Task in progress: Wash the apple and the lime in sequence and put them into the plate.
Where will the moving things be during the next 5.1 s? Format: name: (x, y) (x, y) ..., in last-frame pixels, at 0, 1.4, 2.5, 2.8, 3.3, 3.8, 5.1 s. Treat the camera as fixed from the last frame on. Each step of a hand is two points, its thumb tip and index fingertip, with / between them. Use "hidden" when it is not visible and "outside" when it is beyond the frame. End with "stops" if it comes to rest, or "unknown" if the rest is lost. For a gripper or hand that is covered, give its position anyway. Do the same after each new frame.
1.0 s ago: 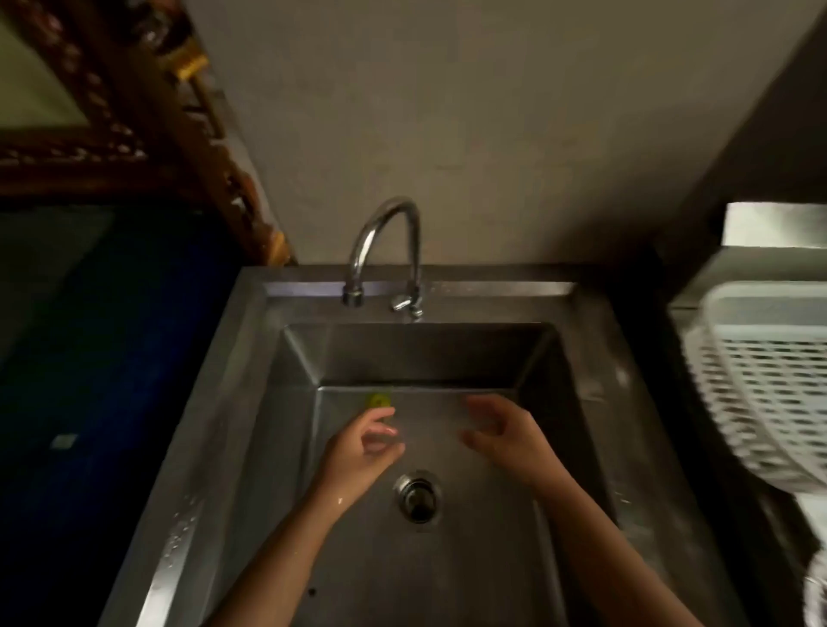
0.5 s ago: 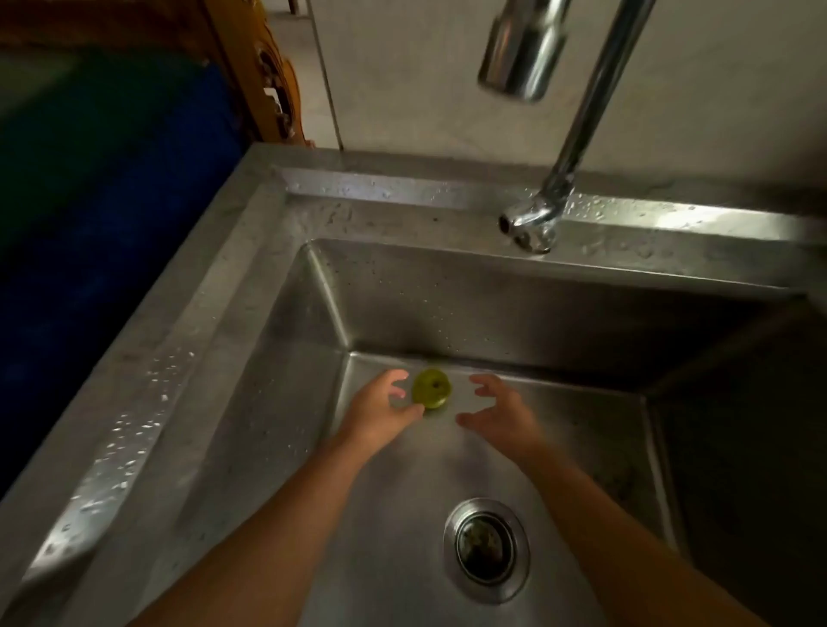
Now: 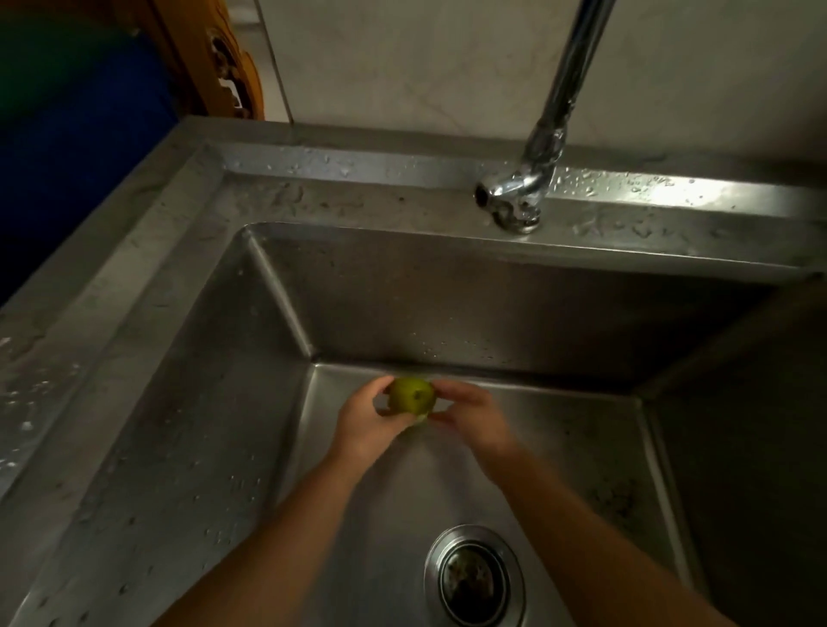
small round green fruit: (411, 397) (403, 278) (380, 212) (407, 251) (421, 270) (416, 271) hidden
left hand: (414, 418)/(395, 379) (326, 249)/(397, 312) (353, 139)/(386, 160) (339, 181)/(414, 244) (369, 214)/(434, 272) (374, 201)/(428, 269) unknown
right hand: (452, 422)/(434, 394) (381, 333)/(402, 157) (422, 128)/(372, 230) (479, 178)/(404, 220) (547, 163)/(505, 138) (569, 264)/(530, 204) unknown

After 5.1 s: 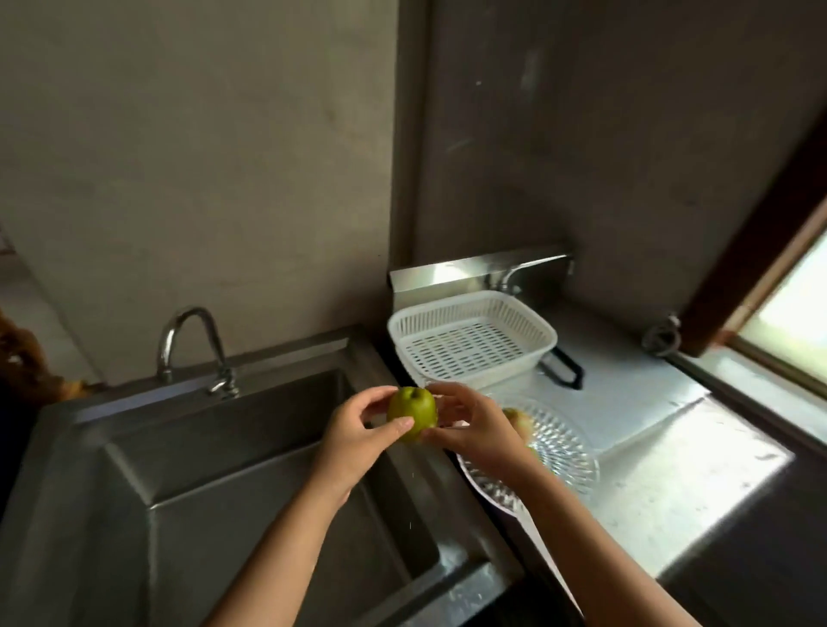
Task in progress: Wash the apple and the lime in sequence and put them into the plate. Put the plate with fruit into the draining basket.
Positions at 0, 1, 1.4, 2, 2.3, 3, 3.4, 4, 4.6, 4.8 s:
small round green fruit: (412, 411) (560, 437) (550, 444) (551, 446) (555, 454) (555, 454) (556, 450) (568, 388) (527, 331) (514, 327)
clear glass plate: (530, 458) (530, 458) (530, 458) (530, 458) (530, 458) (530, 458) (533, 456) (547, 403) (506, 338) (494, 333)
yellow-red apple: (517, 425) (517, 425) (517, 425) (517, 425) (517, 425) (517, 425) (519, 423) (527, 363) (493, 309) (481, 306)
larger oval green fruit: hidden (520, 467) (520, 467) (520, 467) (520, 467) (520, 467) (525, 464) (534, 403) (497, 339) (484, 333)
left hand: (415, 424)/(406, 393) (574, 446)/(550, 425) (564, 444)/(540, 425) (564, 445)/(528, 416) (526, 443)/(503, 426) (474, 473)/(454, 455) (478, 473)/(459, 448) (478, 410)/(463, 388) (453, 350)/(437, 332) (443, 343)/(428, 327)
right hand: (421, 440)/(424, 399) (579, 449)/(564, 422) (572, 454)/(554, 430) (575, 450)/(554, 428) (581, 427)/(565, 410) (578, 431)/(564, 408) (589, 434)/(568, 410) (601, 379)/(577, 352) (560, 326)/(540, 306) (543, 322)/(526, 304)

